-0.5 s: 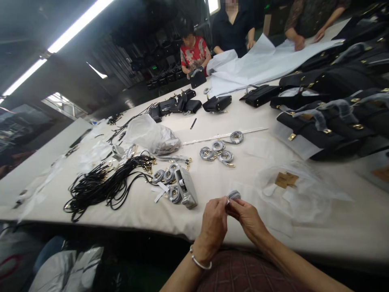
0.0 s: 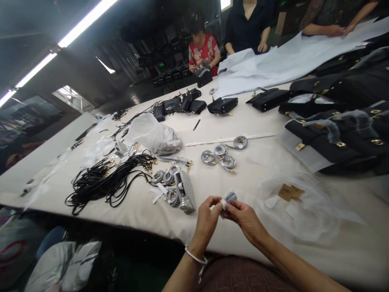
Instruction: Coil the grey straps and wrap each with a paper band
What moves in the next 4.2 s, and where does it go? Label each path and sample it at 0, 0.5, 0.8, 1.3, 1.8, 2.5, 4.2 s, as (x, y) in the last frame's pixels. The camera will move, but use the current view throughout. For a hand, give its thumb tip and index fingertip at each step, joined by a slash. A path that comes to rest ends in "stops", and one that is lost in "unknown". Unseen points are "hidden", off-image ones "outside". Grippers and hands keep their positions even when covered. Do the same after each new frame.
coiled grey strap with white paper band: (227, 203) (242, 198) (205, 213) (154, 222) (158, 217) (158, 212) hidden
left hand: (222, 206)/(225, 201) (241, 203)/(237, 199) (201, 214)/(200, 211) (148, 222)/(152, 219) (152, 216)/(158, 213) (153, 212)/(159, 210) (161, 215)/(164, 212)
right hand: (226, 204)/(224, 205) (242, 199)/(241, 206) (218, 198)/(219, 202) (182, 202)/(188, 203) (187, 218)/(193, 221) (159, 212)/(164, 218) (181, 154)/(181, 154)

